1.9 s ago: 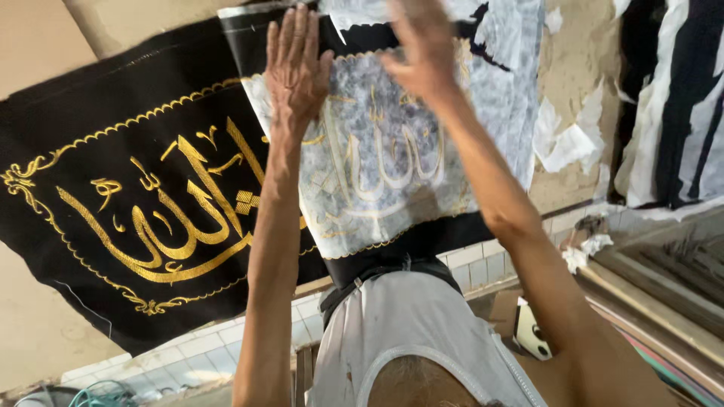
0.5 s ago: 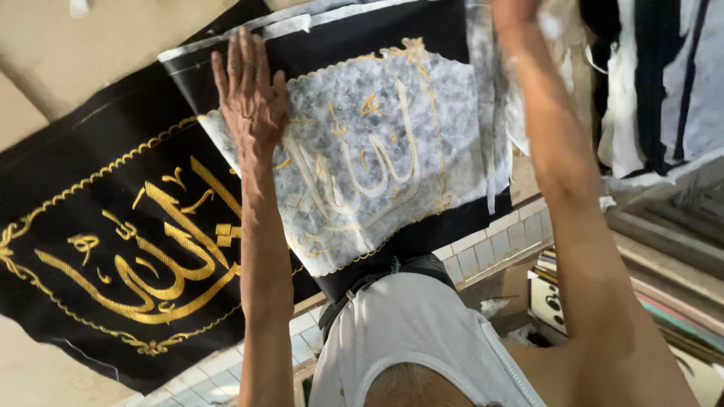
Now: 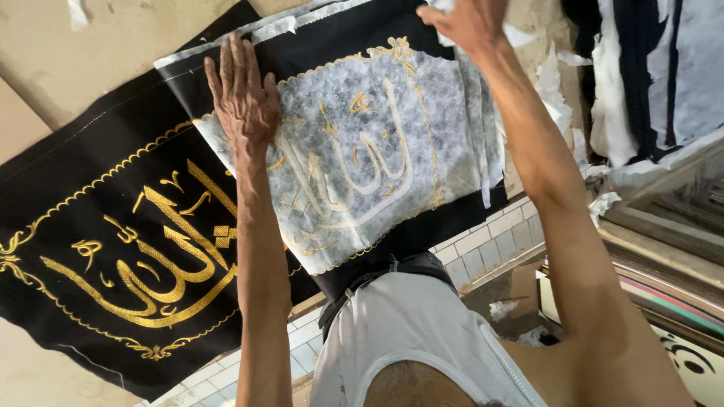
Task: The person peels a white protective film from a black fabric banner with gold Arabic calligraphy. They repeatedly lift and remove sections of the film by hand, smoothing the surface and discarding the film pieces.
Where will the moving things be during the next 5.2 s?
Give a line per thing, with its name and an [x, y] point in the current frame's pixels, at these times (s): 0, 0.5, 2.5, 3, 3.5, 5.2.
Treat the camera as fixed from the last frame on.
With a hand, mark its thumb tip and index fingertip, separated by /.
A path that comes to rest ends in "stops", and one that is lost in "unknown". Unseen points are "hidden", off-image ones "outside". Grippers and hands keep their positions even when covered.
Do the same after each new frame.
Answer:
narrow white film strip: hidden hidden outside [479, 3] [534, 7] hidden
wide white film piece: [450, 124] [450, 124] [450, 124] [450, 124] [450, 124] [445, 150]
left hand: [270, 74]/[245, 38] [279, 78]/[247, 42] [345, 46]/[333, 9] [387, 18]/outside [383, 28]/outside unknown

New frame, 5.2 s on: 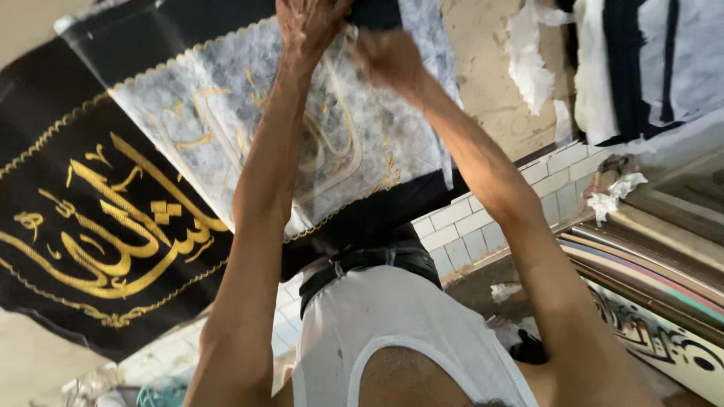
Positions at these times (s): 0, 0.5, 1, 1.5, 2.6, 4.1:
wide white film piece: [402, 124] [431, 200] [578, 214] hidden hidden hidden
right hand: [355, 50]/[368, 64] [445, 238]/[451, 238] [511, 231]/[519, 225] [431, 156]/[434, 142] [429, 137]/[437, 125] [420, 161]/[418, 150]

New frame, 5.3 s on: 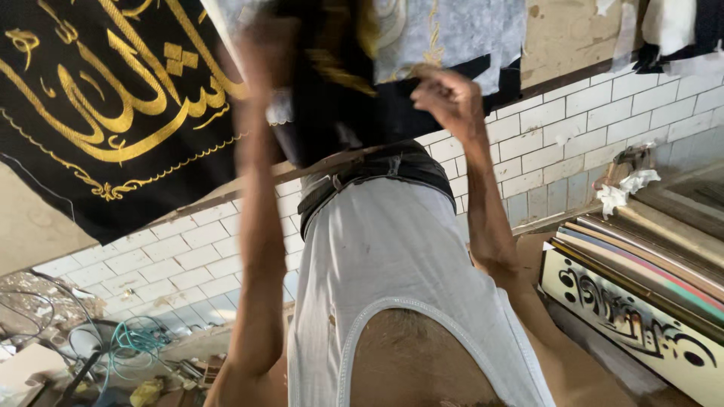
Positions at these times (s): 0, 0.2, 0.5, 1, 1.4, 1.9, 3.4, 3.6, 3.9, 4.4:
black banner with gold calligraphy: [317, 68] [174, 79] [141, 122] [119, 91] stops
black banner with gold calligraphy: [424, 40] [374, 53] [357, 55] [363, 45] outside outside [344, 5] [336, 3] [332, 14] [335, 12]
left hand: [294, 25]/[285, 8] [87, 103]/[67, 90] [52, 183]/[38, 175] unknown
right hand: [419, 96]/[421, 78] [436, 77]/[438, 57] [451, 81]/[457, 64] [472, 102]/[486, 83] outside outside unknown

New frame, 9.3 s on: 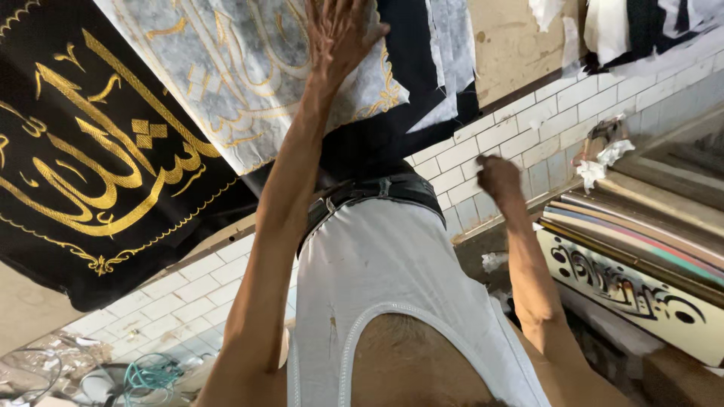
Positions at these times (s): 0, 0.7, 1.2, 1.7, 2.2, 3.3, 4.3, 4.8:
black banner with gold calligraphy: hidden [287, 66] [285, 44] [271, 49] [266, 47] [261, 52] [277, 44] [278, 44]
right hand: [468, 166]/[471, 160] [408, 127]/[412, 133] [427, 110]/[427, 99] outside outside [453, 138]/[460, 142] unknown

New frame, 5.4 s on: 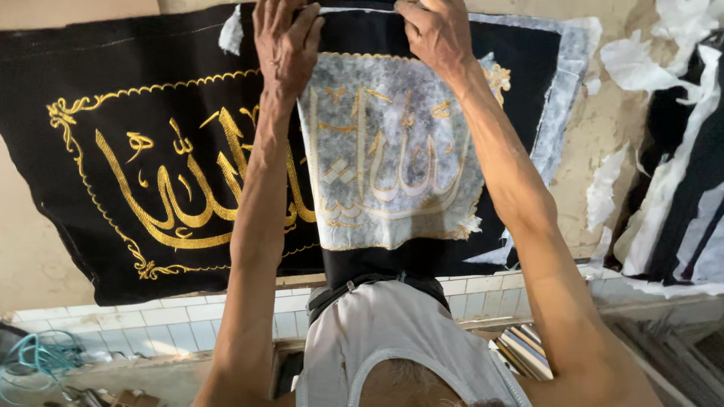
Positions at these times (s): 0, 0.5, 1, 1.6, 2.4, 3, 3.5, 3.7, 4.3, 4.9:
black banner with gold calligraphy: [385, 153] [386, 152] [389, 151] [399, 150] [390, 153] [387, 151] [389, 151] [388, 148] [376, 133] [377, 139]
long white film strip: hidden hidden hidden hidden [493, 21] [437, 19] [526, 35] [619, 115] hidden hidden
left hand: [317, 20]/[313, 5] [329, 16]/outside unknown
right hand: [415, 18]/[404, 10] [358, 12]/[351, 7] [348, 12]/[350, 13] [493, 39]/[501, 34] [591, 123]/[599, 107] [443, 24]/[436, 18] [542, 64]/[543, 64] [652, 156]/[660, 159] [488, 195]/[512, 180] [462, 196]/[465, 187]

